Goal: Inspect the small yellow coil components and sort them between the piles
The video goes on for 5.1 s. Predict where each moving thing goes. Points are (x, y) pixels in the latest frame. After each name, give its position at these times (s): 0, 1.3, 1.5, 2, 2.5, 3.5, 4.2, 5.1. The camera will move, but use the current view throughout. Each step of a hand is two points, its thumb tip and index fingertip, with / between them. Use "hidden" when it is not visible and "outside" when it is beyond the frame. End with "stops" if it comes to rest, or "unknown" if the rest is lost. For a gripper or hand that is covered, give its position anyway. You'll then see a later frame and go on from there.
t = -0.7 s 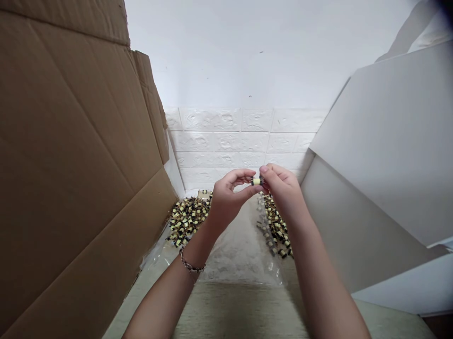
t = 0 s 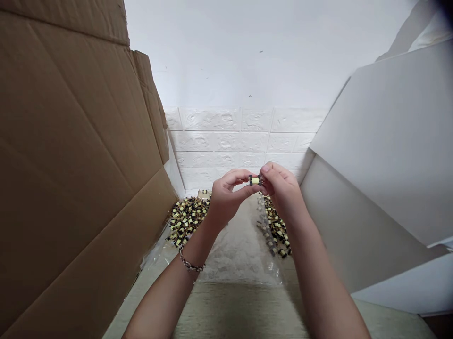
small yellow and black coil: (256, 181) (251, 181) (251, 184) (251, 185) (250, 180) (247, 175) (246, 175) (241, 172)
left hand: (260, 187)/(257, 179) (250, 182)/(254, 188) (252, 185)/(255, 190) (255, 191)/(249, 189) (253, 186)/(249, 185) (251, 180)/(250, 179) (250, 179)/(250, 176) (240, 173)/(248, 176)
right hand: (262, 166)/(266, 183) (261, 170)/(267, 188) (261, 171)/(269, 189) (258, 173)/(268, 188) (260, 173)/(267, 190) (262, 169)/(263, 189) (258, 170)/(258, 189) (250, 177)/(249, 178)

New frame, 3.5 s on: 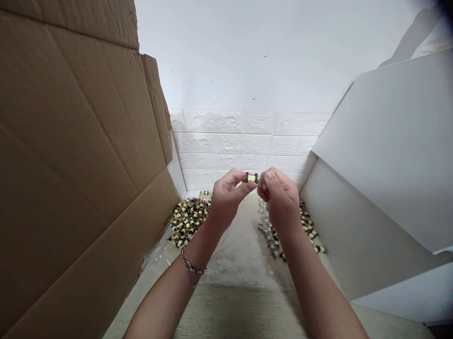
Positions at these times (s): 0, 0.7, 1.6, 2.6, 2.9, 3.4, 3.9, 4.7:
small yellow and black coil: (251, 177) (250, 177) (246, 174) (247, 172) (246, 173) (249, 175) (250, 177) (247, 185)
left hand: (255, 182)/(254, 181) (255, 181)/(255, 178) (245, 174)/(253, 179) (241, 171)/(249, 181) (242, 171)/(248, 182) (244, 172)/(250, 183) (245, 175)/(249, 190) (248, 190)/(248, 190)
right hand: (267, 171)/(267, 191) (263, 172)/(262, 192) (255, 179)/(253, 180) (260, 177)/(255, 180) (262, 173)/(257, 183) (260, 171)/(253, 187) (264, 172)/(261, 190) (250, 183)/(252, 192)

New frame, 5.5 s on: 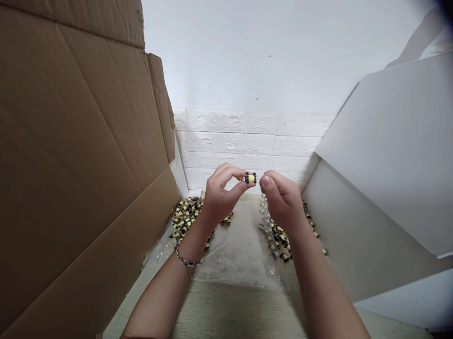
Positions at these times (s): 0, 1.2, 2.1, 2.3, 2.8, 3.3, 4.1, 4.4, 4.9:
left hand: (254, 183)/(249, 179) (254, 178)/(256, 181) (249, 174)/(254, 180) (255, 176)/(254, 176) (256, 181)/(255, 173) (255, 180)/(255, 172) (258, 180)/(258, 174) (256, 176)/(257, 181) (256, 180)/(256, 188)
right hand: (264, 177)/(267, 195) (267, 179)/(266, 195) (269, 171)/(269, 187) (272, 168)/(269, 183) (262, 173)/(256, 177) (268, 172)/(264, 175) (265, 171)/(263, 185) (265, 174)/(265, 187) (265, 177)/(271, 192)

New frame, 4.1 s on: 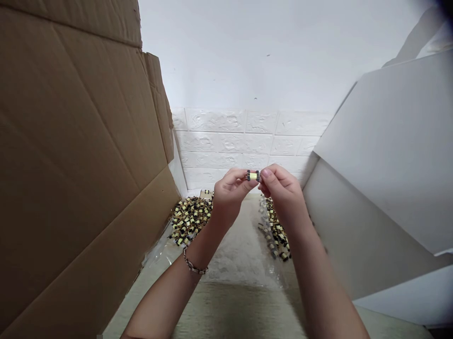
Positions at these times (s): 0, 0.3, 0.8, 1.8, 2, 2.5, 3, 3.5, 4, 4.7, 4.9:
small yellow and black coil: (253, 176) (252, 175) (254, 181) (257, 187) (256, 185) (248, 173) (247, 173) (247, 172) (248, 173) (258, 180) (257, 181)
left hand: (256, 179)/(256, 173) (254, 176)/(255, 180) (254, 179)/(254, 187) (257, 184)/(255, 194) (256, 182)/(256, 192) (245, 171)/(249, 180) (244, 170)/(248, 181) (245, 172)/(247, 184) (250, 175)/(251, 180) (259, 184)/(254, 182) (257, 183)/(254, 182)
right hand: (263, 170)/(261, 184) (263, 173)/(263, 186) (263, 177)/(269, 191) (263, 180)/(263, 193) (262, 178)/(263, 191) (276, 167)/(268, 174) (259, 177)/(252, 177) (258, 179)/(252, 176) (258, 179)/(255, 179) (270, 179)/(264, 174) (269, 180)/(265, 182)

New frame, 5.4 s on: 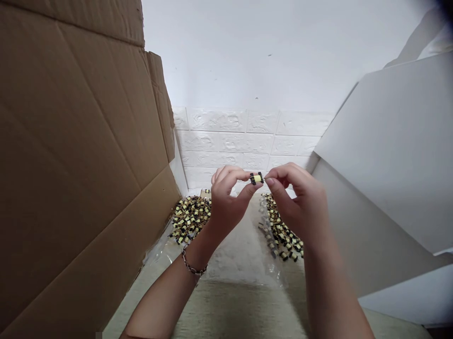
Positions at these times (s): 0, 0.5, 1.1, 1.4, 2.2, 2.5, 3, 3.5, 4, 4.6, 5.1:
small yellow and black coil: (257, 178) (254, 175) (252, 173) (251, 173) (256, 177) (257, 181) (251, 189) (251, 178) (249, 175) (253, 175) (253, 175)
left hand: (259, 183)/(254, 181) (258, 180)/(254, 179) (255, 176)/(256, 176) (246, 172)/(251, 183) (253, 175)/(255, 184) (254, 177)/(256, 187) (255, 193)/(246, 195) (250, 182)/(247, 181) (253, 179)/(247, 180) (250, 174)/(254, 184) (250, 174)/(254, 184)
right hand: (270, 181)/(268, 185) (268, 180)/(265, 183) (265, 181)/(258, 185) (263, 179)/(257, 182) (272, 178)/(267, 181) (271, 181)/(268, 185) (261, 189)/(258, 194) (261, 180)/(259, 183) stops

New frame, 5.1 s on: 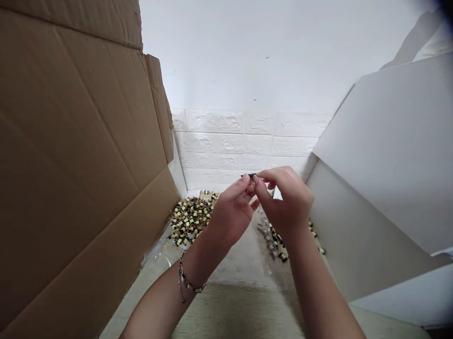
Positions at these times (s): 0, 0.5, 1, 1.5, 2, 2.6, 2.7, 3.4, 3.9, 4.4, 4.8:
small yellow and black coil: (251, 176) (249, 176) (247, 175) (248, 176) (248, 177) (248, 177) (248, 177) (247, 177) (246, 175) (245, 175) (236, 166)
left hand: (248, 176)/(251, 185) (247, 175)/(249, 185) (245, 174)/(246, 187) (246, 175)/(248, 187) (245, 177)/(248, 184) (244, 176)/(250, 183) (244, 177)/(250, 182) (243, 177)/(245, 183) (242, 175)/(249, 183) (242, 174)/(246, 180) (239, 169)/(237, 172)

